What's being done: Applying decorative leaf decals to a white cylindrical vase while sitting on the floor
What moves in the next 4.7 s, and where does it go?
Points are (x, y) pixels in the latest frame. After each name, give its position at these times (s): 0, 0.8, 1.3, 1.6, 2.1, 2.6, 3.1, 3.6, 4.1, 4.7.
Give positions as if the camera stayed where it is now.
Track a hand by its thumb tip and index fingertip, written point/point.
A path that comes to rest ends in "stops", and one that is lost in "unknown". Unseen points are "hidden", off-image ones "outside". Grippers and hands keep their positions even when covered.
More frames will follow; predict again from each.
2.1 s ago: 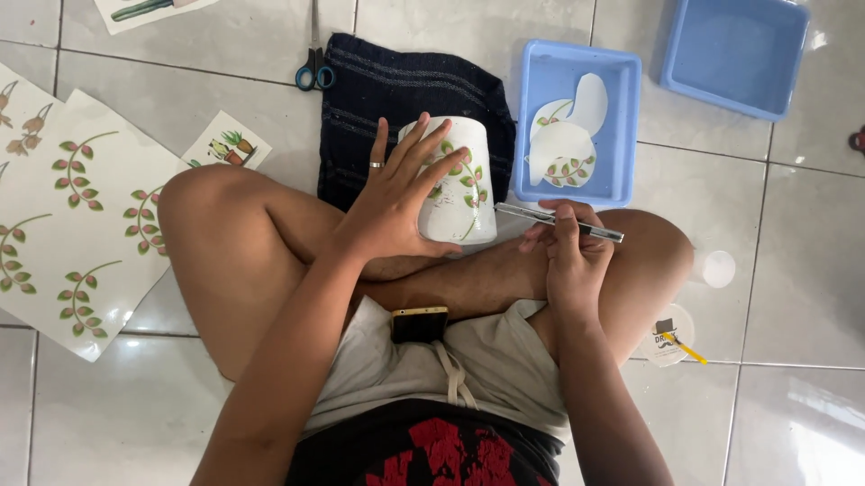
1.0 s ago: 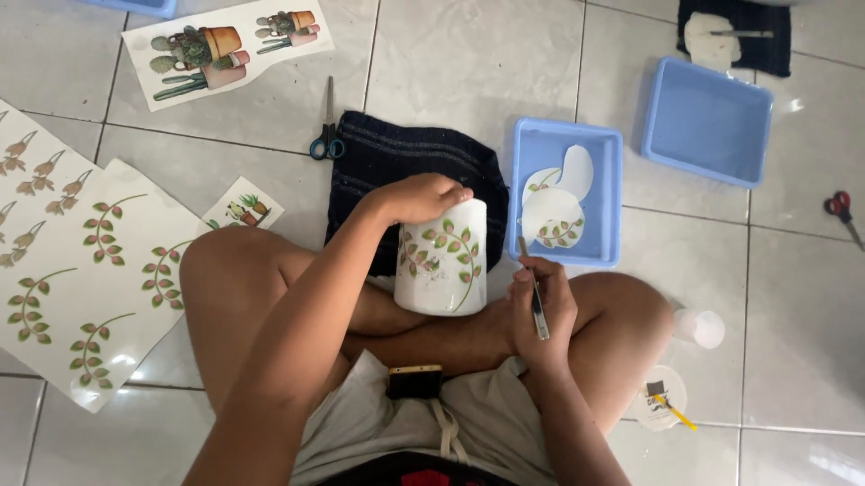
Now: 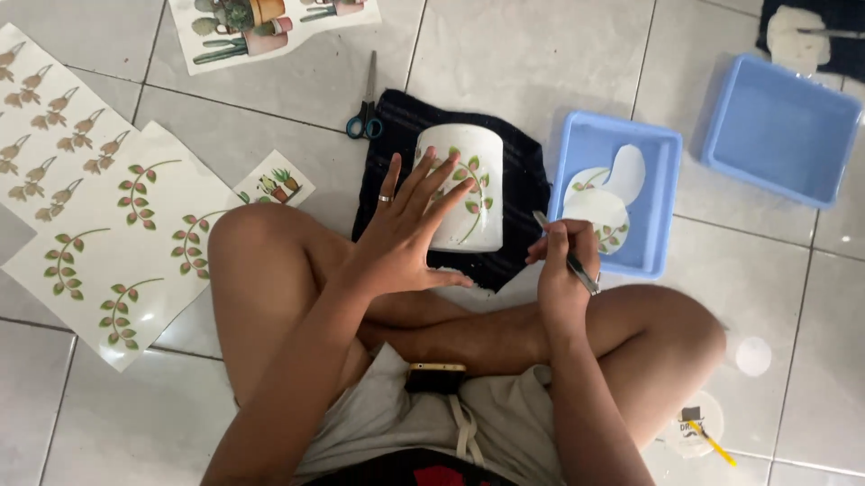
silver and black craft knife: (568, 255) (523, 253) (529, 245) (528, 242) (521, 236) (492, 253) (493, 260) (496, 253) (486, 265) (503, 236)
left hand: (474, 288)/(474, 178) (480, 240)/(475, 184) (490, 245)/(482, 194) (492, 247)/(473, 194) (489, 245)/(471, 195) (473, 238)/(465, 193) (464, 241)/(455, 196) (462, 240)/(452, 192) (454, 240)/(445, 188) (450, 235)/(442, 194)
right hand: (564, 225)/(547, 231) (508, 237)/(514, 213) (514, 231)/(512, 212) (507, 230)/(509, 217) (499, 226)/(498, 214) (476, 240)/(476, 219) (472, 244)/(471, 224) (476, 242)/(475, 225) (466, 244)/(463, 227) (480, 236)/(476, 217)

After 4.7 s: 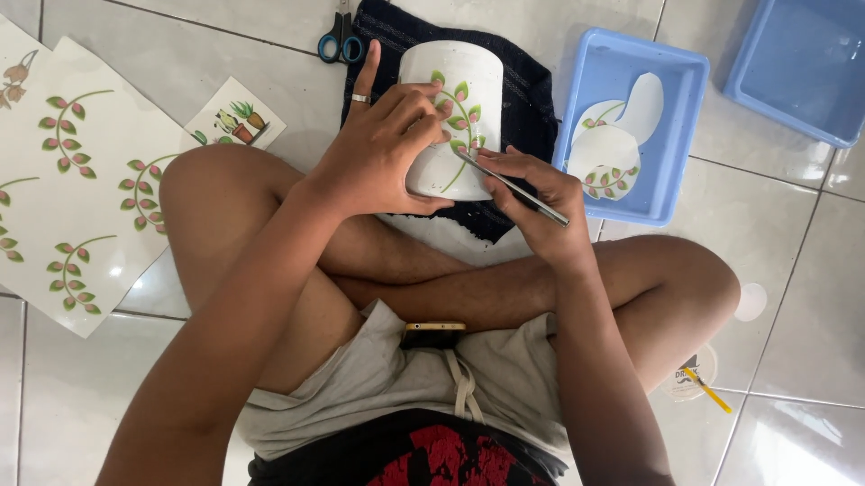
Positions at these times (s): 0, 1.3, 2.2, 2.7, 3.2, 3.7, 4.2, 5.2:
white vase with leaf decals: (451, 120) (450, 122) (480, 122) (481, 122) (480, 119) (480, 119) (480, 118) (450, 106)
silver and black craft knife: (514, 188) (531, 182) (542, 215) (532, 222) (520, 232) (512, 237) (504, 240) (504, 244)
left hand: (448, 184)/(441, 136) (453, 190)/(446, 138) (514, 193)/(518, 133) (524, 191)/(516, 133) (515, 190)/(510, 133) (512, 182)/(508, 132) (519, 175)/(506, 133) (449, 156)/(455, 119)
right hand: (486, 187)/(482, 165) (501, 180)/(495, 162) (528, 199)/(542, 186) (521, 205)/(537, 194) (511, 212)/(534, 201) (502, 214)/(525, 206) (495, 220)/(519, 209) (512, 220)/(525, 189)

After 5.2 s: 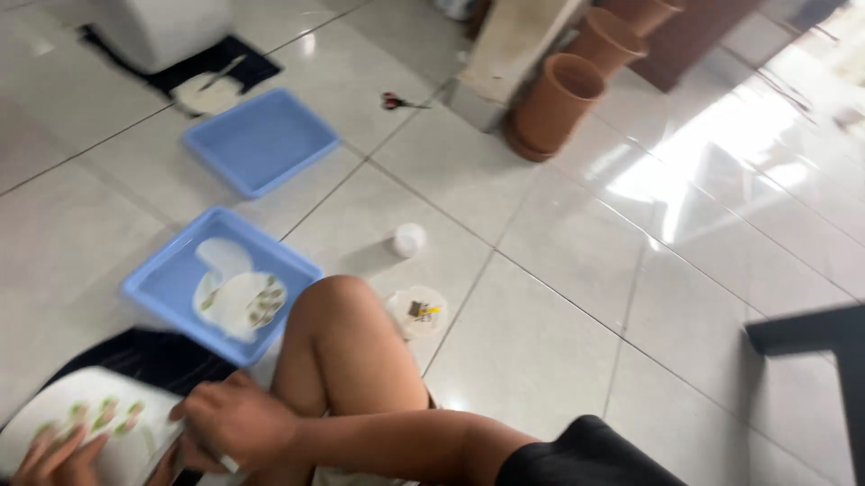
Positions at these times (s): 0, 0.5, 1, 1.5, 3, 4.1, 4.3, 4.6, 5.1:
white vase with leaf decals: (92, 432) (81, 438) (68, 444) (53, 452) (41, 459) (32, 465) (33, 467) (30, 473) (20, 476)
silver and black craft knife: (216, 455) (210, 444) (203, 432) (196, 420) (150, 402) (152, 395) (161, 388) (166, 387) (182, 422)
right hand: (194, 442)/(177, 416) (180, 422)/(162, 406) (181, 434)/(166, 407) (172, 416)/(153, 396) (124, 422)/(121, 415) (126, 413)/(125, 403) (129, 403)/(130, 392) (134, 405)/(134, 393) (154, 434)/(142, 429)

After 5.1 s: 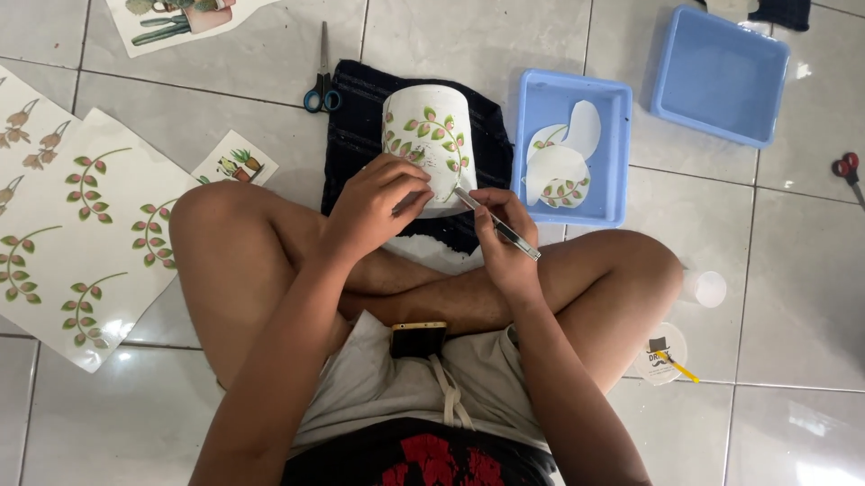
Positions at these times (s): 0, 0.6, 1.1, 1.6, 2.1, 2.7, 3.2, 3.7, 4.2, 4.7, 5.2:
silver and black craft knife: (497, 223) (499, 204) (492, 198) (501, 193) (499, 189) (495, 188) (497, 193) (497, 200) (499, 193) (511, 196) (492, 162)
left hand: (428, 189)/(425, 191) (418, 204)/(421, 197) (412, 204)/(418, 195) (402, 188)/(409, 183) (416, 179)/(456, 161) (409, 180)/(452, 159) (399, 190)/(438, 160) (409, 192)/(445, 169) (404, 182)/(437, 159) (403, 185)/(439, 162) (408, 189)/(430, 157)
right hand: (481, 209)/(475, 197) (464, 195)/(485, 173) (456, 199)/(482, 172) (470, 182)/(485, 168) (478, 177)/(481, 168) (474, 177)/(477, 167) (482, 189)/(483, 174) (490, 200)/(479, 184) (490, 178)/(475, 172) (507, 171)/(494, 161) (686, 140)/(669, 102)

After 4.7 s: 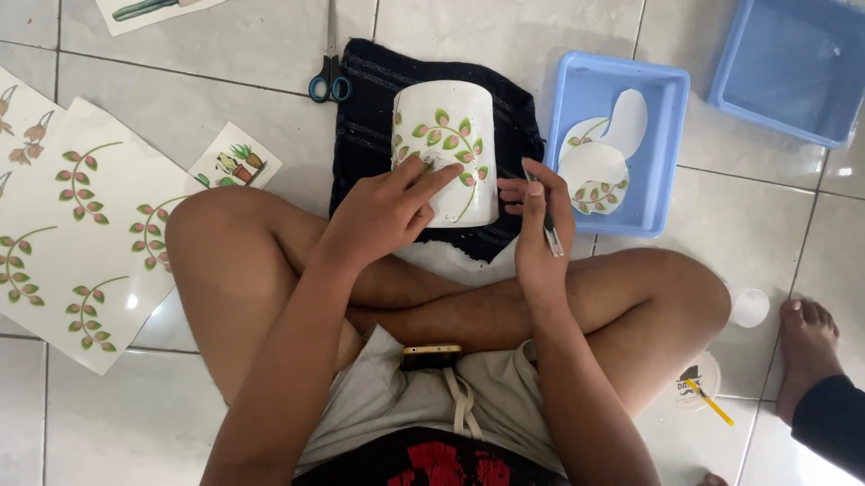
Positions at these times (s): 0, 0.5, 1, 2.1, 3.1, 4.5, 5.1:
silver and black craft knife: (545, 211) (525, 174) (502, 130) (452, 154) (462, 158) (467, 167) (499, 143)
left hand: (419, 191)/(462, 167) (424, 195)/(452, 160) (445, 136)/(456, 113) (412, 132)/(412, 124) (406, 132)/(400, 105) (416, 141)/(417, 126) (394, 116)/(393, 94)
right hand: (543, 183)/(527, 165) (784, 167)/(768, 115) (479, 133)/(467, 103) (431, 153)/(431, 105) (444, 159)/(444, 110) (449, 166)/(449, 121) (469, 142)/(485, 86)

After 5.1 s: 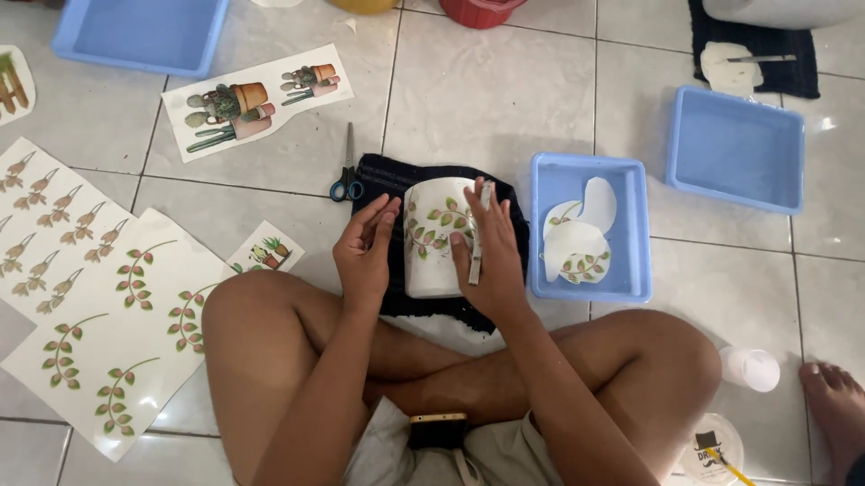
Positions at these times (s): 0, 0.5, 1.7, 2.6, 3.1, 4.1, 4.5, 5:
white vase with leaf decals: (446, 238) (447, 239) (422, 243) (423, 241) (426, 245) (423, 239) (412, 243) (414, 240)
silver and black craft knife: (480, 234) (505, 222) (468, 215) (471, 212) (478, 215) (517, 273) (486, 285) (496, 273)
left hand: (393, 218)/(392, 201) (433, 159)/(439, 146) (400, 194)/(428, 183) (451, 317)/(452, 247) (453, 321)/(455, 255) (456, 292)/(444, 253) (425, 253)/(429, 236) (430, 255)/(437, 233)
right hand: (455, 234)/(464, 191) (485, 212)/(485, 181) (454, 214)/(445, 189) (456, 217)/(445, 184) (467, 209)/(458, 179) (493, 253)/(486, 248) (464, 271)/(455, 261) (470, 256)/(468, 262)

